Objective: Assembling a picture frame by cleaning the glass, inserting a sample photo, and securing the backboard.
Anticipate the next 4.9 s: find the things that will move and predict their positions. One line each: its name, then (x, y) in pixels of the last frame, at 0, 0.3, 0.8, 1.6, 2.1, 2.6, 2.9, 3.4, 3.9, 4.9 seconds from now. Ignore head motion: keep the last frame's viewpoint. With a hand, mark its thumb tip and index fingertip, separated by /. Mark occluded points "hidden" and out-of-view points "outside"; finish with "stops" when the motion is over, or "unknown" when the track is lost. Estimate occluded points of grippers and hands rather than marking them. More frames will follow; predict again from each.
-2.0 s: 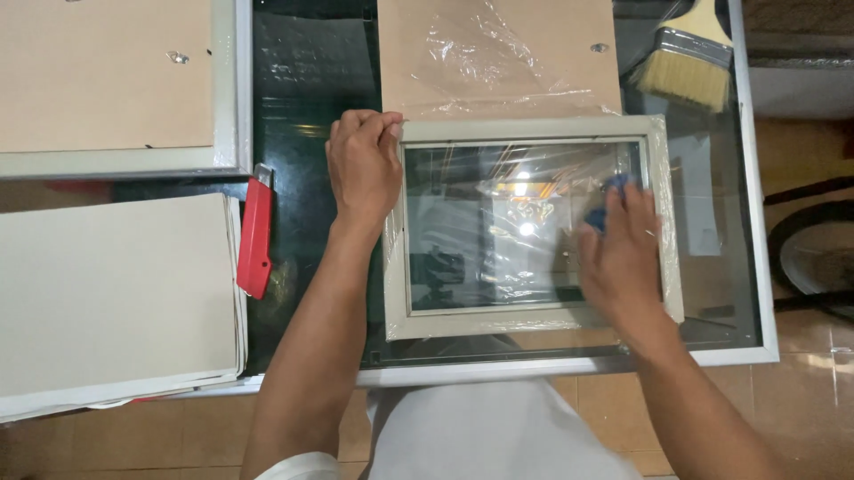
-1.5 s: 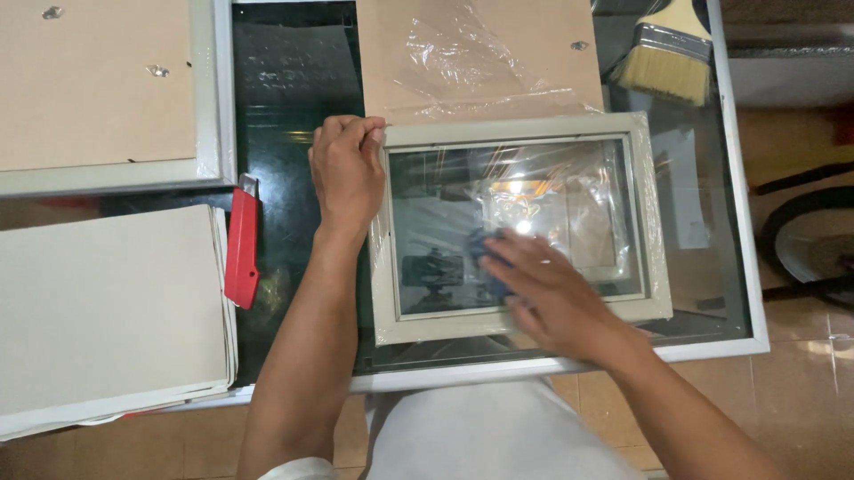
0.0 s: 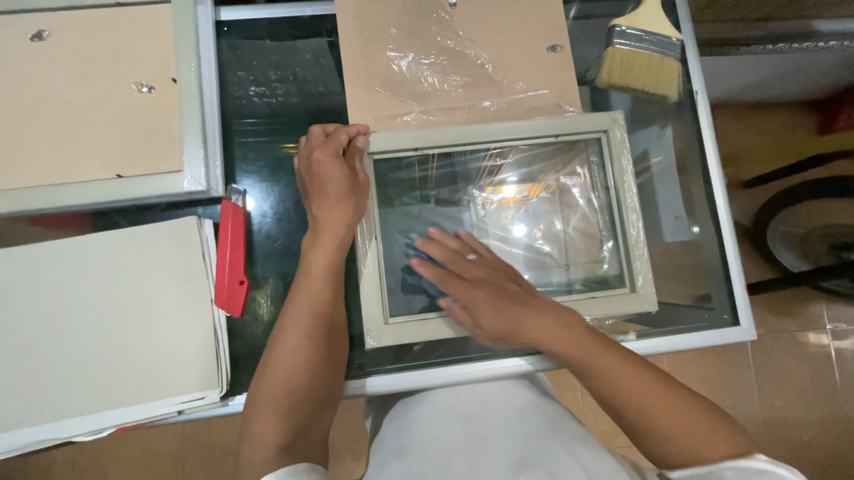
blue cleaning cloth: (424, 263) (554, 186) (456, 202) (436, 219) (381, 201) (439, 242) (539, 166) (554, 158) (492, 208) (454, 234)
right hand: (444, 301)/(411, 258) (541, 222)/(550, 176) (460, 238)/(446, 191) (456, 253)/(429, 211) (405, 246)/(374, 205) (460, 290)/(435, 243) (522, 200)/(540, 156) (551, 196)/(557, 148) (477, 252)/(488, 198) (458, 278)/(451, 224)

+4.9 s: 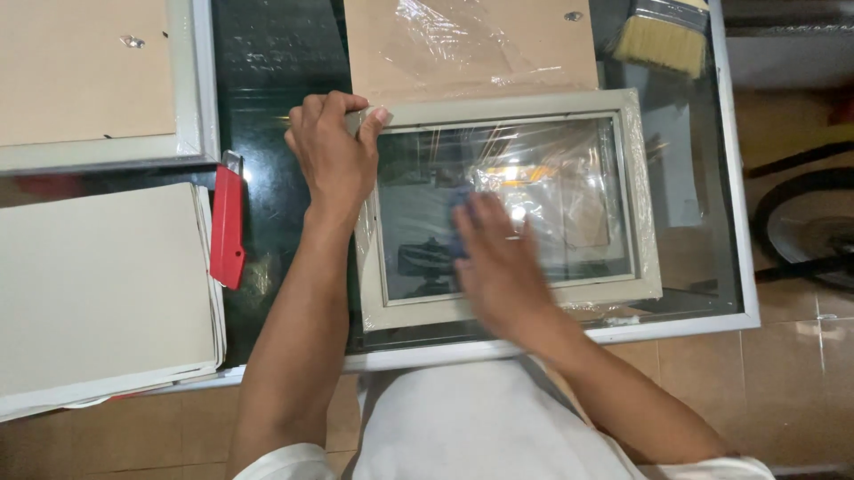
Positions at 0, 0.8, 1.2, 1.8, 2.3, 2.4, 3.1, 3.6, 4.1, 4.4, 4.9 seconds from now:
blue cleaning cloth: (460, 217) (599, 144) (393, 154) (490, 181) (446, 229) (547, 220) (455, 220) (404, 199) (578, 164) (390, 165) (503, 164)
left hand: (384, 112)/(364, 109) (389, 112)/(361, 106) (382, 120)/(361, 112) (364, 152)/(353, 112) (370, 158)/(359, 115) stops
right hand: (463, 263)/(458, 206) (585, 183)/(607, 137) (402, 210)/(394, 156) (490, 221)/(487, 166) (482, 269)/(445, 242) (564, 257)/(537, 226) (457, 264)/(452, 200) (399, 253)/(402, 192) (554, 192)/(581, 147) (391, 207)/(386, 154) (488, 202)/(501, 153)

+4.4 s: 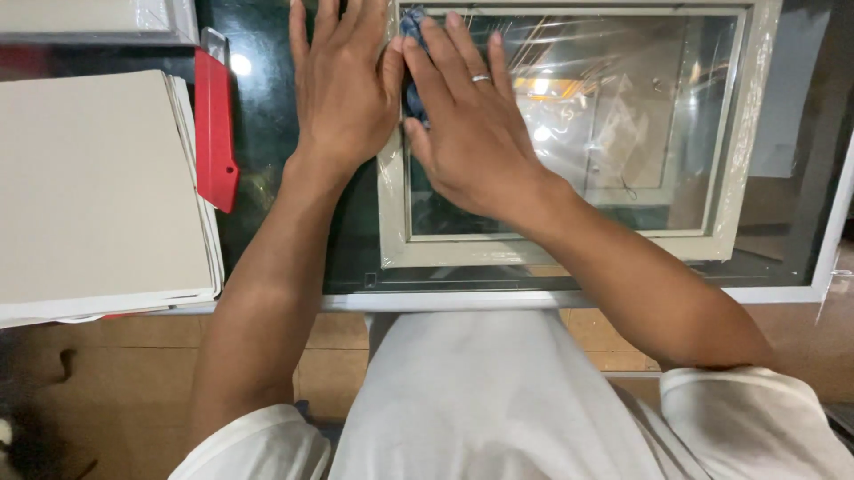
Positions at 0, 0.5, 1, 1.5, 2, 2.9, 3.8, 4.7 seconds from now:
blue cleaning cloth: (414, 60) (576, 76) (425, 166) (649, 188) (512, 193) (708, 63) (699, 72) (694, 102)
left hand: (398, 41)/outside (392, 42)/outside (390, 43)/outside (387, 39)/outside (389, 45)/outside (391, 43)/outside (388, 42)/outside (393, 67)/outside
right hand: (409, 123)/(410, 41) (543, 130)/(578, 59) (465, 203)/(415, 166) (670, 204)/(646, 220) (546, 206)/(525, 212) (691, 96)/(698, 69) (682, 108)/(692, 65) (662, 132)/(683, 94)

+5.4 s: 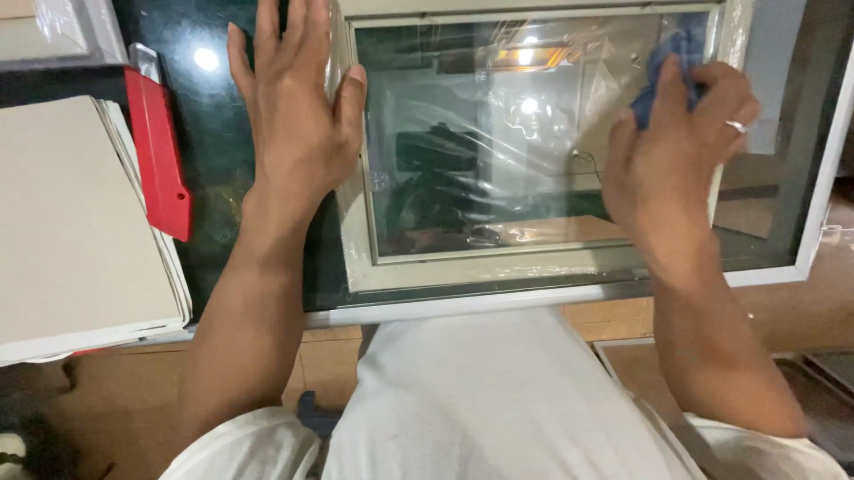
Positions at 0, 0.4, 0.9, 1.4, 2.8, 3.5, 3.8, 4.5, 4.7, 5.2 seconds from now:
blue cleaning cloth: (670, 73) (457, 66) (419, 62) (675, 84) (645, 91) (384, 125) (631, 224) (540, 220) (625, 209) (491, 174)
cream picture frame with glass: (531, 133) (531, 150) (522, 151) (522, 162) (525, 155) (521, 155) (521, 157) (517, 154) (515, 152) (526, 155)
left hand: (349, 72)/outside (338, 81)/outside (317, 52)/outside (332, 56)/outside (342, 61)/outside (337, 54)/(319, 13) (344, 53)/(321, 17) (347, 53)/(323, 15) (341, 51)/(311, 6) (345, 52)/(319, 9)
right hand: (633, 106)/(665, 51) (466, 129)/(459, 83) (417, 157)/(410, 83) (657, 131)/(670, 79) (621, 125)/(633, 70) (411, 174)/(369, 140) (647, 240)/(628, 241) (556, 241)/(547, 242) (617, 237)/(620, 222) (505, 208)/(495, 186)

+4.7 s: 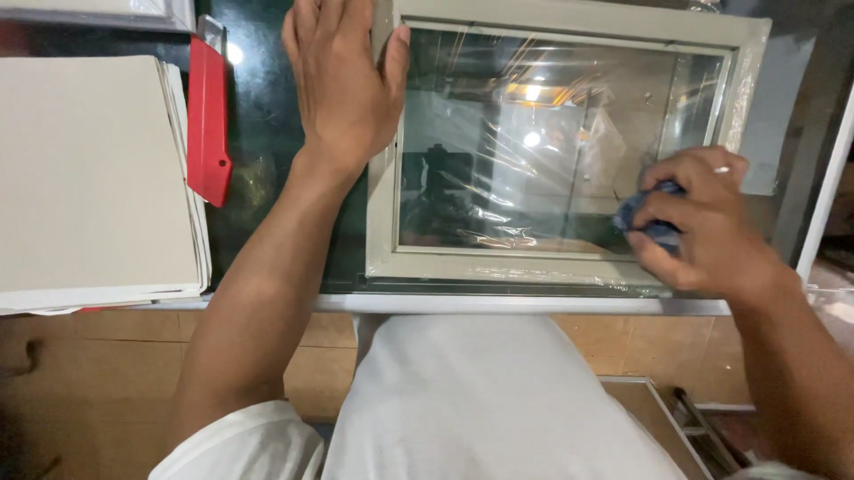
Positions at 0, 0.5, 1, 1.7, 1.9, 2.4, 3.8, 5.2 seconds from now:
blue cleaning cloth: (647, 216) (528, 168) (430, 72) (425, 48) (593, 84) (441, 42) (727, 156) outside
left hand: (398, 29)/outside (402, 31)/outside (401, 29)/outside (394, 25)/outside (396, 26)/outside (389, 15)/outside (394, 30)/outside (371, 40)/outside
right hand: (638, 243)/(640, 229) (535, 202)/(525, 180) (431, 151)/(423, 81) (411, 135)/(419, 66) (563, 133)/(583, 64) (446, 105)/(425, 46) (708, 205)/(704, 158) (684, 51)/outside

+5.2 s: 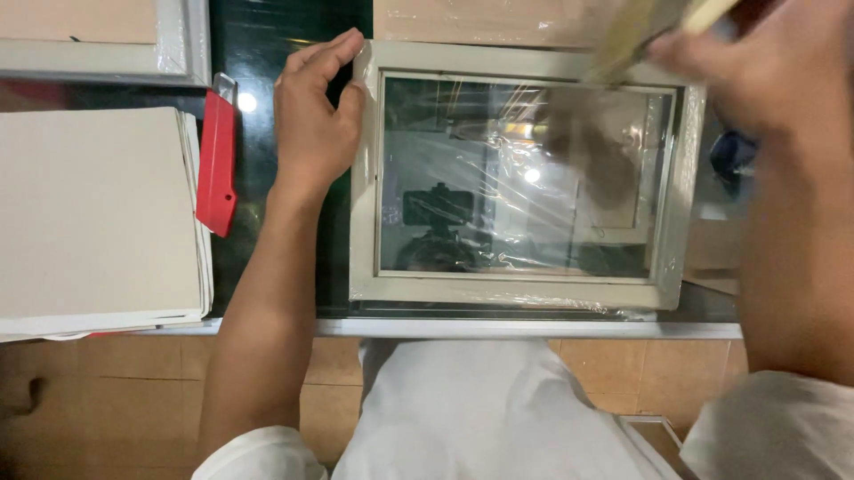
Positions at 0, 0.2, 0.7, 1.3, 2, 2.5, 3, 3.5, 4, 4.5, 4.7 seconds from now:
wide paintbrush with orange-tipped handle: (667, 20) (449, 96) (709, 106) (502, 194) (421, 262) (708, 228) (665, 61) (578, 58) (519, 50) (433, 43) (444, 261)
left hand: (352, 87)/(358, 37) (352, 83)/(357, 36) (361, 78)/(364, 40) (371, 76)/(366, 47) (374, 75)/(364, 54) (371, 74)/(369, 40) (375, 75)/(369, 33) (372, 76)/(366, 33) (360, 68)/(357, 29) (346, 68)/(350, 21) (359, 70)/(351, 24)
right hand: (609, 85)/outside (425, 170)/(450, 71) (681, 164)/(718, 74) (484, 241)/(487, 201) (425, 307)/(425, 256) (731, 269)/(755, 221) (705, 113)/(696, 80) (598, 89)/(609, 69) (544, 87)/(554, 52) (432, 44)/(423, 49) (450, 270)/(413, 262)

